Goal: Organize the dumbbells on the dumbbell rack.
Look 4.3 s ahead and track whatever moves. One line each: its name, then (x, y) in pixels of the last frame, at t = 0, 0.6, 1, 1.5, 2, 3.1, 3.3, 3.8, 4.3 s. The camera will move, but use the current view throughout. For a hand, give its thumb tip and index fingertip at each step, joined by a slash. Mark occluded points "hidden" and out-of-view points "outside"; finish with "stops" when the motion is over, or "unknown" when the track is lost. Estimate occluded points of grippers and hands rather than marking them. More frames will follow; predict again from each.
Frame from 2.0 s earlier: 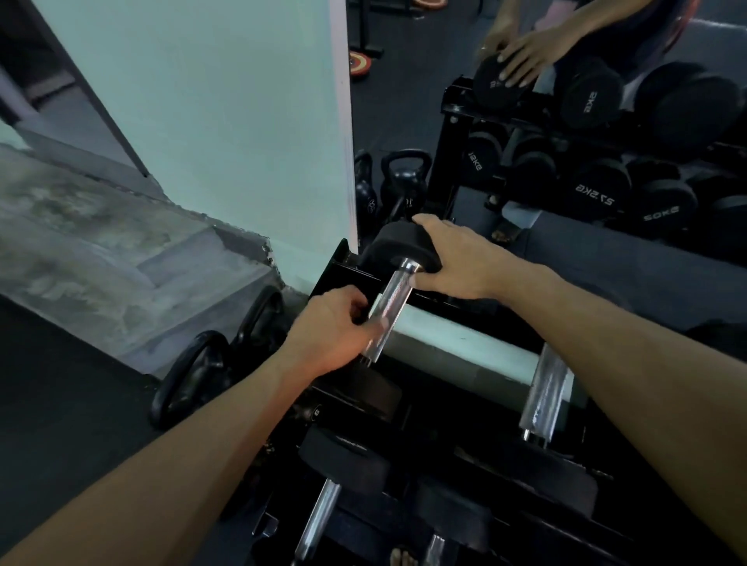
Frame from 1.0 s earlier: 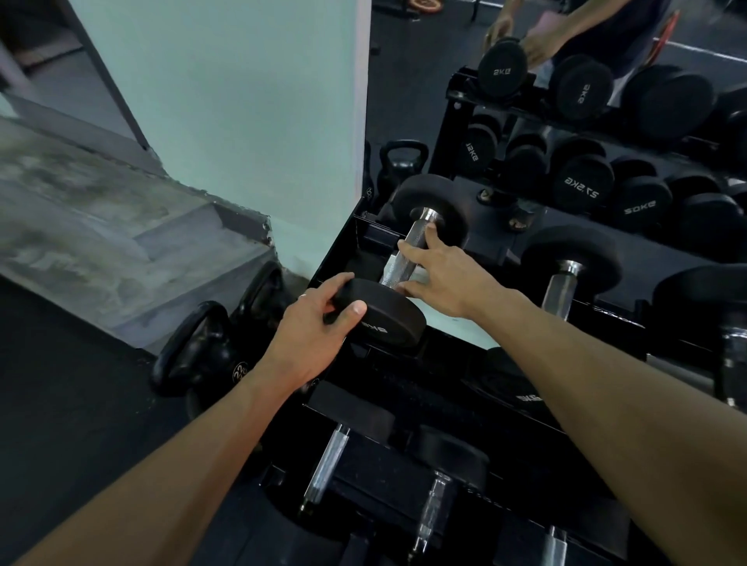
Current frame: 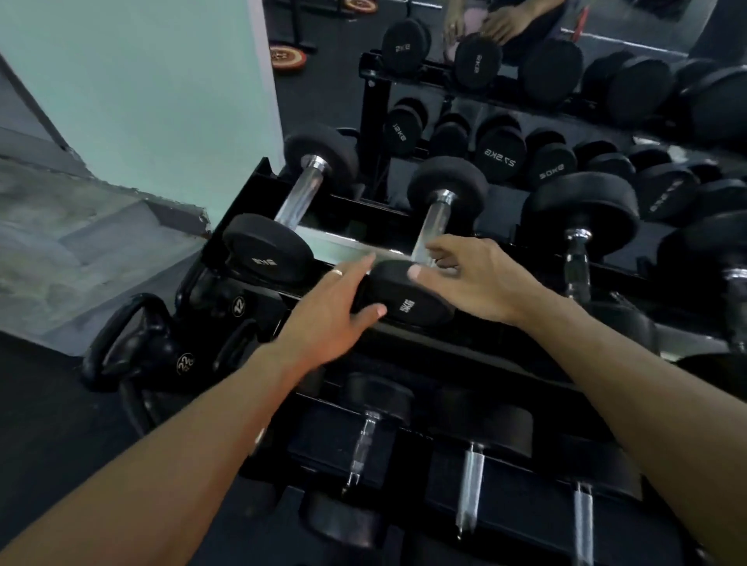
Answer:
left hand: (385, 305)/(374, 249) (402, 300)/(411, 265) (400, 301)/(409, 267) (465, 334)/(449, 272) (636, 401)/(620, 321) (542, 361)/(581, 288) (547, 364)/(575, 294) (555, 368)/(579, 294) outside
right hand: (410, 273)/(423, 254) (430, 317)/(433, 284) (426, 315)/(432, 284) (487, 338)/(487, 277) (694, 387)/(682, 304) (586, 370)/(608, 311) (588, 373)/(606, 313) (594, 380)/(600, 310) outside

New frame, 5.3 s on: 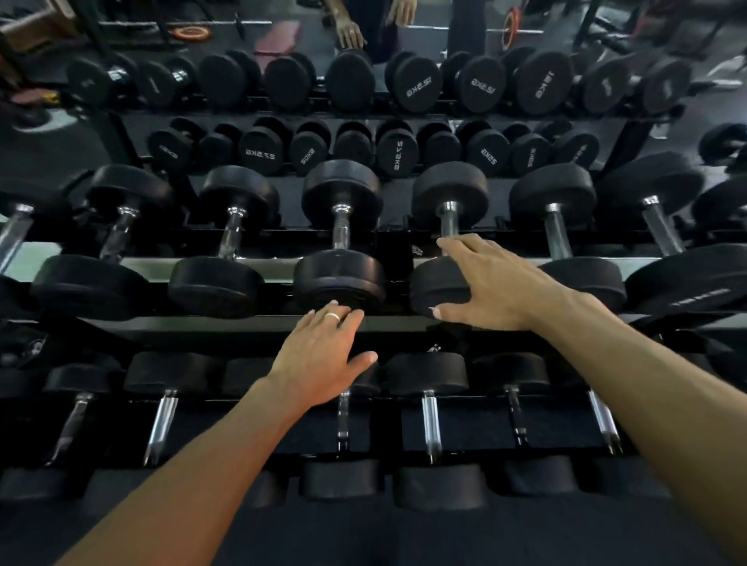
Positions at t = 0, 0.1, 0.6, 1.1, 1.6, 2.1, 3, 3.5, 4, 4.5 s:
left hand: (375, 348)/(360, 303) (394, 351)/(378, 308) (509, 348)/(480, 301) (478, 296)/(445, 237) (476, 293)/(449, 249) (483, 294)/(454, 250) (587, 286)/(552, 238) (611, 295)/(571, 245) stops
right hand: (432, 311)/(437, 235) (465, 316)/(466, 239) (569, 319)/(553, 245) (474, 223)/(470, 178) (455, 193)/(445, 158) (452, 195)/(440, 159) (568, 213)/(561, 166) (582, 201)/(576, 158) (562, 197)/(554, 158) (565, 198)/(557, 160)

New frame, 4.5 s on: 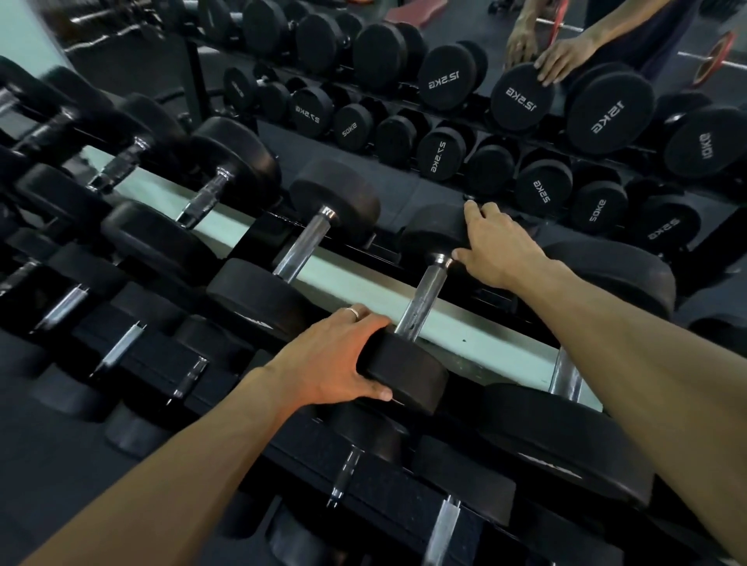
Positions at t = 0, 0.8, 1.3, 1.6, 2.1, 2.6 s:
left hand: (394, 396)/(395, 315) (579, 498)/(553, 394) outside outside outside outside
right hand: (453, 252)/(471, 201) (616, 379)/(644, 308) outside outside outside outside

